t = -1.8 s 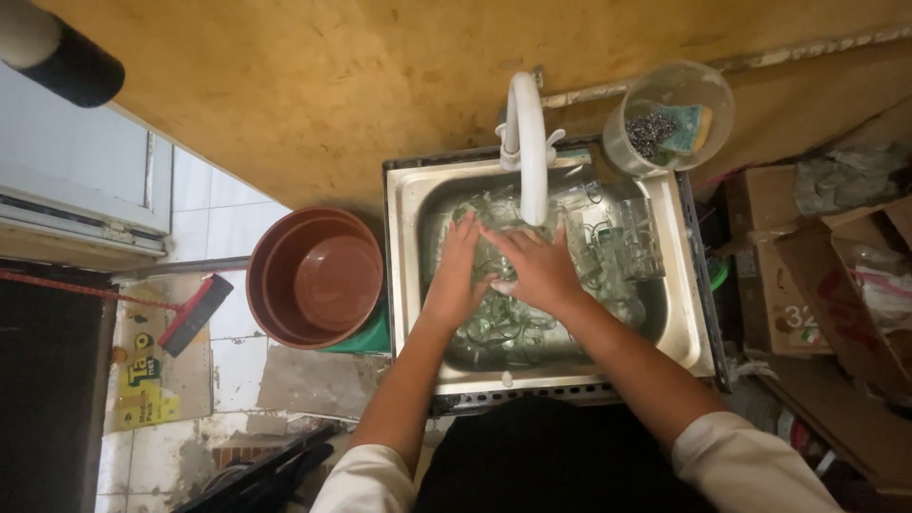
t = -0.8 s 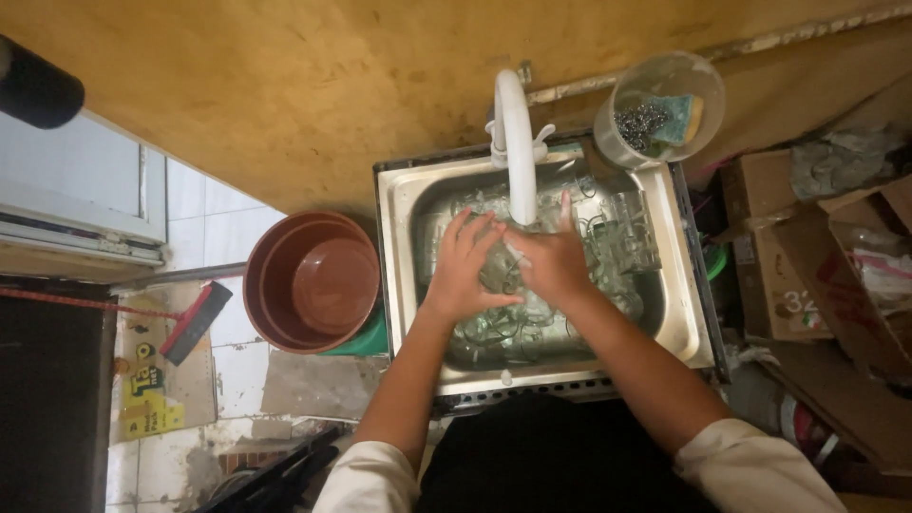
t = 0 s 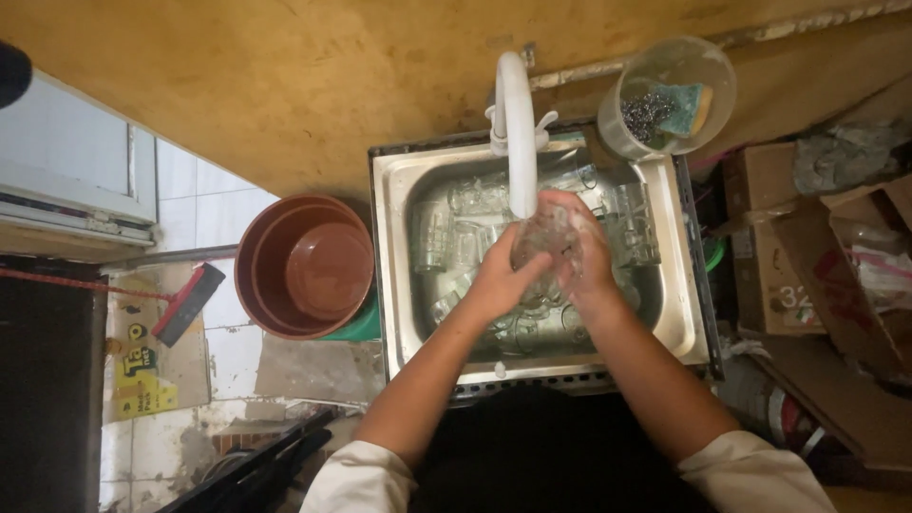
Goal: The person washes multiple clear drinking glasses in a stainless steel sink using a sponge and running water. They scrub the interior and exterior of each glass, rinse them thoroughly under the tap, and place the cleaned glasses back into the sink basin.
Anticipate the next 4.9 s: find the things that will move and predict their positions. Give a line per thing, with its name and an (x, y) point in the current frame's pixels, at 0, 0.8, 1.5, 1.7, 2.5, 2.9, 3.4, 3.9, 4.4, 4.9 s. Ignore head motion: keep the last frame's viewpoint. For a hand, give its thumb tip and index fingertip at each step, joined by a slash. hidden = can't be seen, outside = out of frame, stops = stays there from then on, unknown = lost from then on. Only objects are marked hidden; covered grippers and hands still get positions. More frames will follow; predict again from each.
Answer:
clear glass mug: (543, 252) (522, 243) (528, 260) (528, 261) (533, 251) (531, 235) (543, 229) (593, 214) (628, 199) (635, 173)
left hand: (554, 257)/(546, 233) (516, 243)/(506, 217) (519, 219)/(541, 233) (549, 222)/(540, 227) (554, 289)/(532, 250) (564, 250)/(524, 203) (588, 265)/(557, 206) (624, 243)/(592, 198) (658, 230)/(631, 183) (659, 212)/(627, 155)
right hand: (567, 213)/(547, 194) (501, 263)/(550, 193) (531, 224)/(530, 203) (551, 208)/(526, 215) (521, 242)/(523, 222) (512, 260)/(536, 217) (580, 215)/(559, 216) (637, 205)/(614, 204) (680, 187)/(660, 189) (669, 148)/(667, 138)

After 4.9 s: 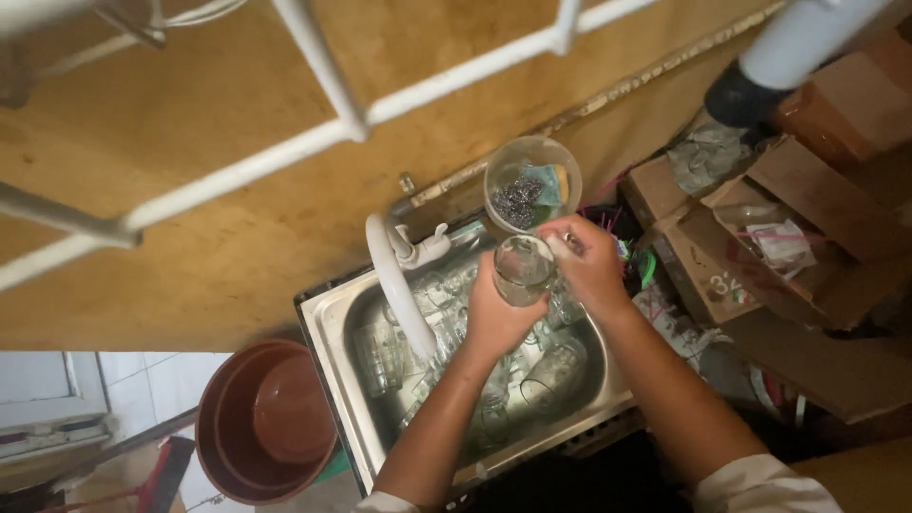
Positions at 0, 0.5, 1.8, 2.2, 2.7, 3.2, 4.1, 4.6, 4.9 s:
clear glass mug: (523, 269) (511, 256) (495, 278) (490, 319) (487, 336) (499, 333) (489, 316) (484, 298) (480, 306)
yellow and blue sponge: (547, 184) (547, 184) (517, 190) (491, 301) (492, 275) (509, 271) (525, 267) (492, 299) (525, 264)
left hand: (552, 299)/(512, 253) (536, 282)/(500, 245) (527, 310)/(494, 278) (526, 343)/(503, 297) (509, 358)/(485, 305) (532, 363)/(499, 302) (520, 336)/(477, 309) (486, 310)/(491, 298) (477, 329)/(465, 281)
right hand: (544, 238)/(538, 230) (529, 208)/(531, 189) (525, 214)/(541, 198) (496, 321)/(510, 317) (495, 280)/(494, 248) (511, 287)/(511, 274) (518, 280)/(509, 267) (490, 307)/(512, 250) (527, 283)/(526, 272)

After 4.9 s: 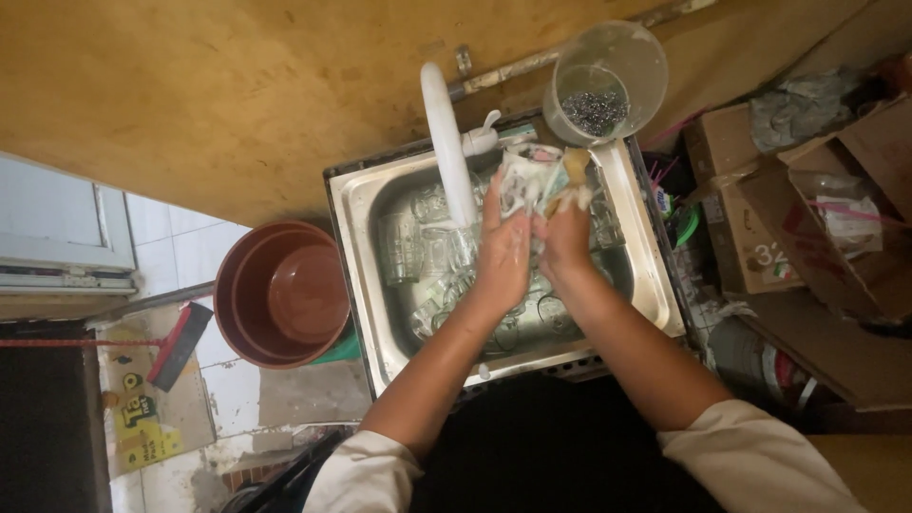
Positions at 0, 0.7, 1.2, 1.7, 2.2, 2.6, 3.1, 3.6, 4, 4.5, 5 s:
clear glass mug: (529, 185) (525, 205) (523, 211) (516, 208) (521, 220) (545, 203) (563, 151) (515, 183) (465, 214) (452, 222) (462, 228)
yellow and blue sponge: (571, 177) (565, 211) (550, 208) (572, 201) (564, 190) (615, 166) (614, 76) (584, 81) stops
white faucet handle: (489, 128) (489, 128) (489, 128) (489, 128) (489, 128) (489, 128) (489, 128) (489, 128) (496, 127) (494, 114) (511, 131)
left hand: (522, 206)/(516, 158) (563, 246)/(516, 173) (544, 242)/(512, 186) (527, 245)/(504, 189) (513, 255)/(499, 196) (549, 235)/(534, 180) (571, 191)/(551, 139) (533, 220)/(508, 180) (488, 245)/(465, 209) (476, 258)/(454, 220) (488, 264)/(467, 226)
right hand: (571, 195)/(571, 186) (528, 202)/(532, 178) (510, 223)/(518, 183) (515, 215)/(531, 201) (537, 166)/(534, 187) (576, 141)/(599, 149) (632, 86)/(647, 52) (520, 125)/(516, 117) (510, 102)/(493, 133) (489, 99)/(476, 131) (485, 131)/(478, 139)

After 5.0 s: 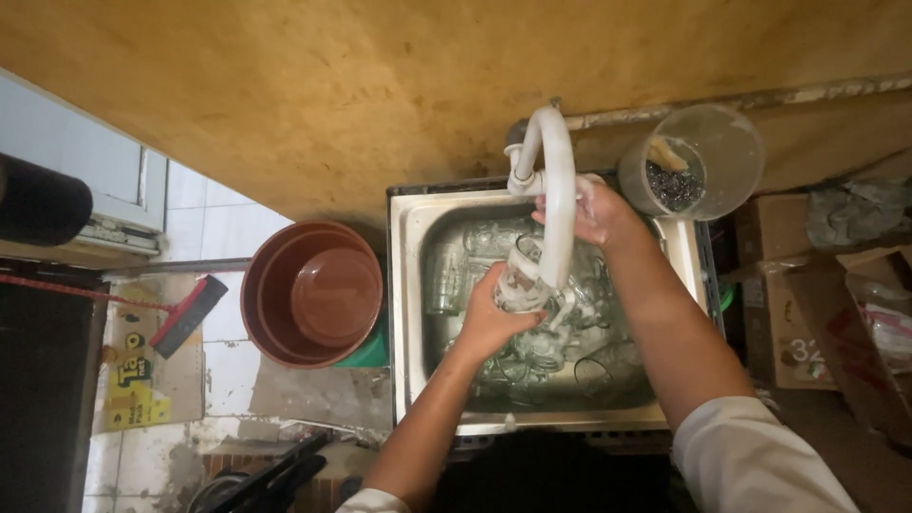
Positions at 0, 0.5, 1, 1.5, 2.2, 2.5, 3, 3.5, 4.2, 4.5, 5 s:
clear glass mug: (524, 278) (534, 284) (521, 290) (509, 295) (509, 292) (512, 288) (521, 289) (533, 298) (530, 297) (530, 296) (541, 300)
white faucet handle: (583, 187) (584, 187) hidden hidden hidden hidden hidden hidden hidden (573, 202) (573, 202)
left hand: (546, 320)/(529, 276) (555, 329)/(540, 284) (557, 333)/(530, 288) (544, 331)/(514, 285) (535, 309)/(491, 277) (532, 297)/(504, 269) (498, 273)/(506, 278) (508, 287)/(519, 290) (503, 285)/(525, 281) (520, 298)/(518, 275) (499, 288)/(528, 294)
right hand: (556, 181)/(547, 187) (558, 174)/(545, 181) (526, 282)/(533, 287) (502, 277)/(523, 276) (543, 254)/(539, 275) (554, 251)/(541, 285) (501, 304)/(531, 318) (521, 317)/(554, 316) (527, 323)/(541, 314) (533, 326)/(547, 318) (530, 330)/(560, 323)

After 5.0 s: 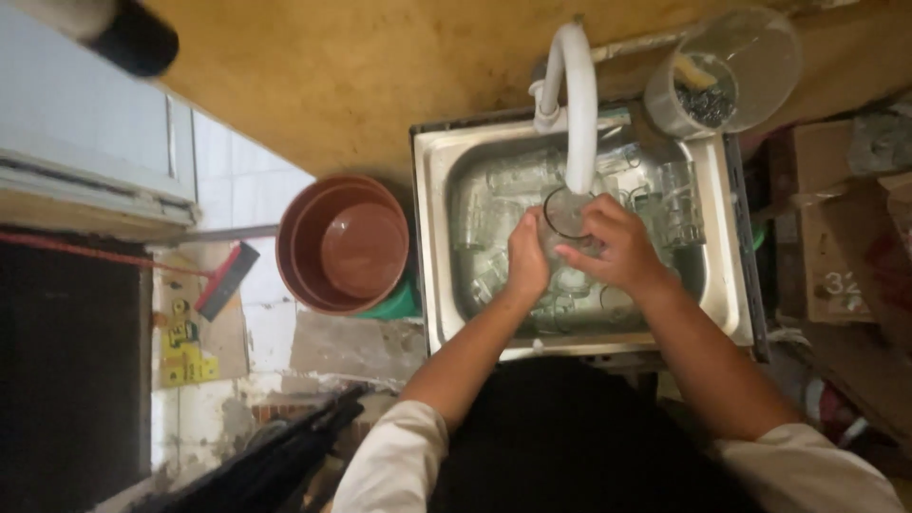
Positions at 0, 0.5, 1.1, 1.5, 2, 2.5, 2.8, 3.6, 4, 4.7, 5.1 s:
clear glass mug: (567, 221) (560, 220) (553, 218) (556, 217) (552, 213) (557, 207) (549, 203) (549, 201) (567, 197) (562, 198) (544, 200)
left hand: (526, 213)/(554, 219) (519, 211)/(547, 213) (522, 211)/(547, 208) (524, 205)/(555, 217) (523, 209)/(544, 214) (532, 190)/(550, 200) (527, 191)/(542, 203) (593, 207)/(555, 159) (603, 209)/(565, 168) (570, 231)/(549, 169) (553, 214)/(511, 167)
right hand: (558, 247)/(587, 240) (550, 240)/(583, 242) (547, 238)/(581, 242) (548, 239)/(579, 242) (548, 238)/(562, 238) (558, 218)/(571, 218) (541, 222)/(561, 223) (572, 169)/(561, 184) (584, 168)/(551, 173) (553, 213)/(579, 176) (565, 205)/(581, 171)

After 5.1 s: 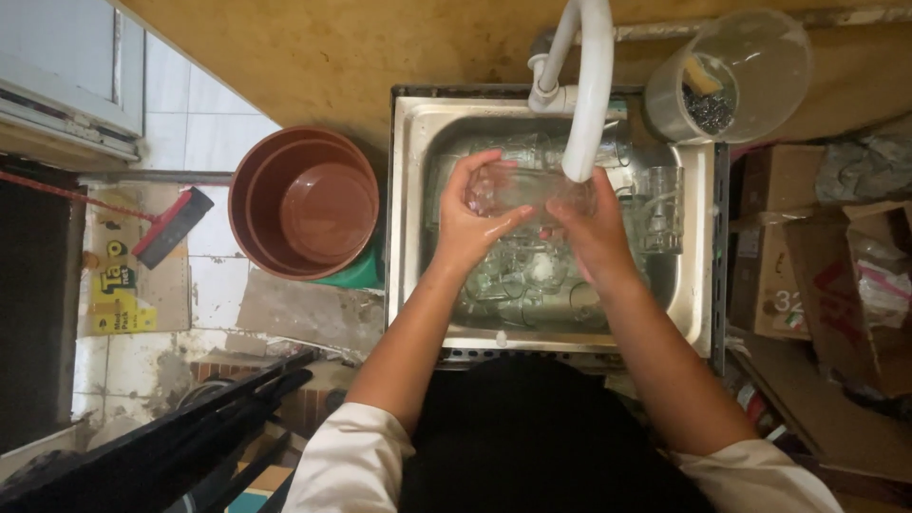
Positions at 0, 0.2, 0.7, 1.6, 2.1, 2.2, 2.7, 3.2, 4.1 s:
clear glass mug: (527, 194) (519, 196) (540, 204) (539, 205) (547, 201) (546, 203) (541, 206) (553, 210) (541, 204)
left hand: (536, 211)/(497, 152) (546, 209)/(504, 151) (574, 229)/(545, 159) (575, 226)/(555, 163) (583, 244)/(561, 157) (579, 242)/(556, 160) (576, 240)/(554, 166) (571, 215)/(555, 188) (573, 233)/(553, 164)
right hand: (548, 202)/(569, 167) (564, 189)/(569, 161) (524, 251)/(545, 180) (531, 231)/(550, 179) (531, 230)/(560, 191) (525, 237)/(560, 193) (520, 235)/(549, 185) (534, 228)/(554, 182) (517, 227)/(554, 180)

